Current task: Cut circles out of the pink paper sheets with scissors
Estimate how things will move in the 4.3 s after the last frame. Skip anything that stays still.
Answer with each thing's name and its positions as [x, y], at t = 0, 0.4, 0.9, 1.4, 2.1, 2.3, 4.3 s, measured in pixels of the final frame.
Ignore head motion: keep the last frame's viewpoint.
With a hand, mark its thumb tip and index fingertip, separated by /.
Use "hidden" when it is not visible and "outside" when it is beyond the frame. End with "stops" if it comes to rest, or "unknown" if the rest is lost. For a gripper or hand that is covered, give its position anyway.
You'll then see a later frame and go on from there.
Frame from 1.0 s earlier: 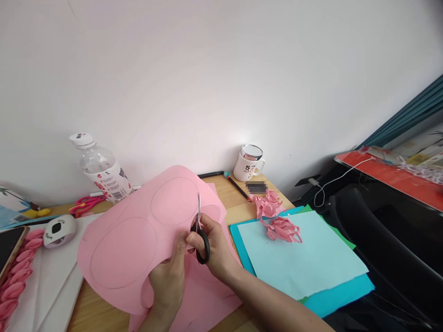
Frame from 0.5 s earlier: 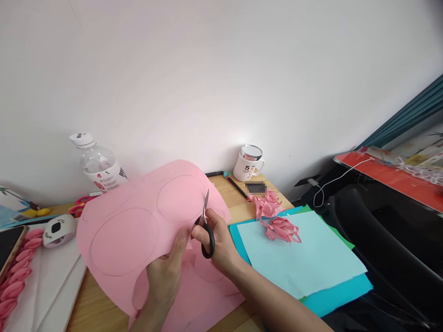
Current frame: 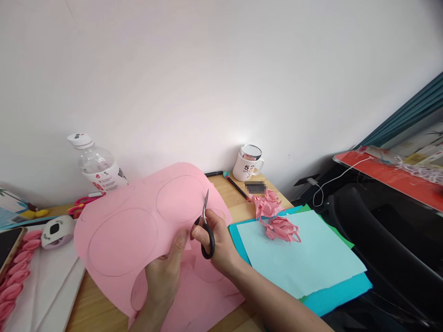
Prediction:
pink paper sheet with drawn circles: [145, 227] [145, 225] [147, 223] [148, 221] [148, 217] [149, 216] [151, 210]
left hand: [184, 233]/[180, 230] [184, 231]/[181, 226] [186, 230]/[179, 228] [186, 228]/[176, 230] [180, 225]/[168, 216] [177, 223]/[169, 213] [181, 225]/[178, 230]
right hand: [187, 229]/[202, 228] [189, 230]/[197, 229] stops

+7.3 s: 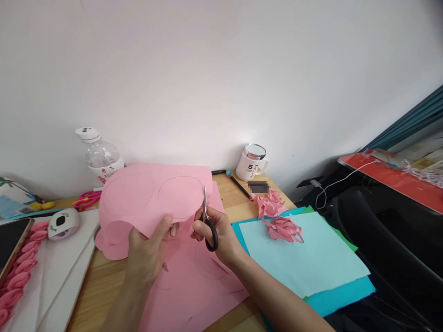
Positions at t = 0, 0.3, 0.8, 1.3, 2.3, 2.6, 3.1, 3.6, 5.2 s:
pink paper sheet with drawn circles: [154, 197] [150, 205] [162, 204] [157, 199] [158, 199] [159, 199] [159, 199] hidden hidden
black-handled scissors: [206, 219] [202, 221] [198, 227] [199, 227] [198, 229] [199, 227] [199, 227] [199, 226] [196, 231]
left hand: [175, 216]/[167, 229] [181, 219]/[180, 228] [181, 218]/[178, 218] [181, 220]/[181, 227] [179, 220]/[179, 232] stops
right hand: [190, 222]/[197, 227] [186, 227]/[192, 232] [178, 240]/[187, 229] [180, 241]/[188, 231] [179, 242]/[189, 233] [179, 245]/[190, 231] [179, 243]/[189, 231] [180, 240]/[189, 233] [176, 247]/[188, 236]

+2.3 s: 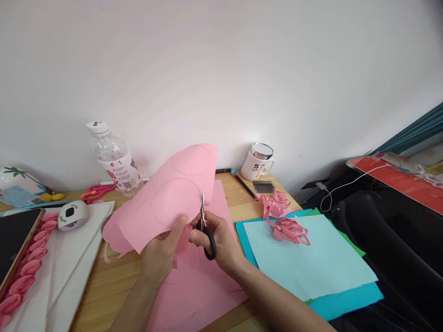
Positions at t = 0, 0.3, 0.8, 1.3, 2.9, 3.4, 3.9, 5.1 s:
pink paper sheet with drawn circles: [165, 194] [166, 194] [165, 194] hidden hidden hidden [169, 198] [173, 197]
right hand: [185, 237]/[194, 229] [185, 240]/[195, 227] [186, 238]/[195, 227] [186, 235]/[195, 229] [183, 242]/[193, 231] [183, 240]/[194, 235] [182, 239]/[195, 237] [178, 249]/[194, 233]

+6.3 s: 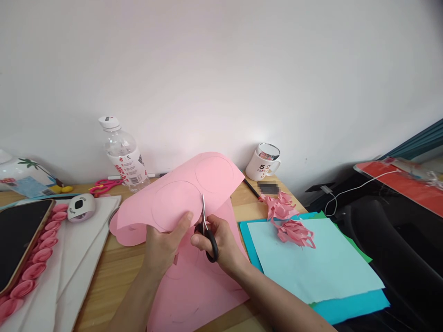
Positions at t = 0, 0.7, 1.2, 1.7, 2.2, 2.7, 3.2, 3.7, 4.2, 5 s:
pink paper sheet with drawn circles: [180, 194] [182, 192] [184, 192] [180, 193] [187, 197] [186, 196] [186, 197] [186, 196] [189, 197] [190, 200]
left hand: [188, 213]/[177, 207] [188, 215]/[182, 223] [189, 210]/[184, 221] [187, 209]/[183, 207] [195, 214]/[188, 213] [192, 214]/[186, 211] [190, 212]/[186, 207] [190, 213]/[184, 221] [190, 212]/[183, 223] [195, 213]/[192, 213]
right hand: [185, 243]/[199, 231] [185, 241]/[197, 229] [184, 242]/[196, 232] [183, 247]/[193, 230] [190, 242]/[199, 235] [190, 241]/[197, 235] [187, 240]/[196, 236] [187, 238]/[198, 240] [185, 240]/[196, 246] [187, 243]/[196, 234]

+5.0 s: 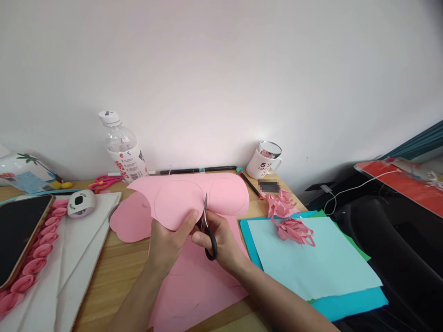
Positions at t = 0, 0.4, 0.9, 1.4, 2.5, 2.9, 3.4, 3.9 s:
left hand: [195, 210]/[193, 210] [195, 211]/[190, 205] [194, 211]/[190, 220] [193, 211]/[188, 219] [195, 212]/[191, 214] [196, 212]/[191, 214] [195, 211]/[192, 213] [193, 211]/[190, 217]

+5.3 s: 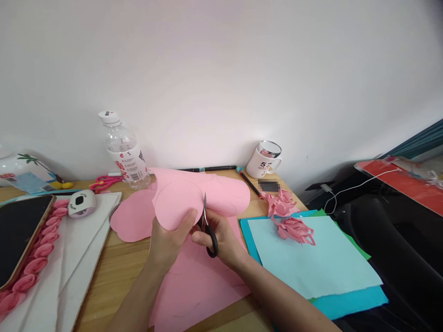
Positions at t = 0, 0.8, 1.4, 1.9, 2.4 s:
left hand: [194, 210]/[190, 206] [192, 211]/[189, 205] [191, 212]/[188, 209] [190, 208]/[184, 205] [195, 213]/[184, 194]
right hand: [189, 240]/[196, 230] [191, 236]/[199, 231] [189, 235]/[199, 234] [188, 234]/[200, 239] [189, 239]/[198, 227]

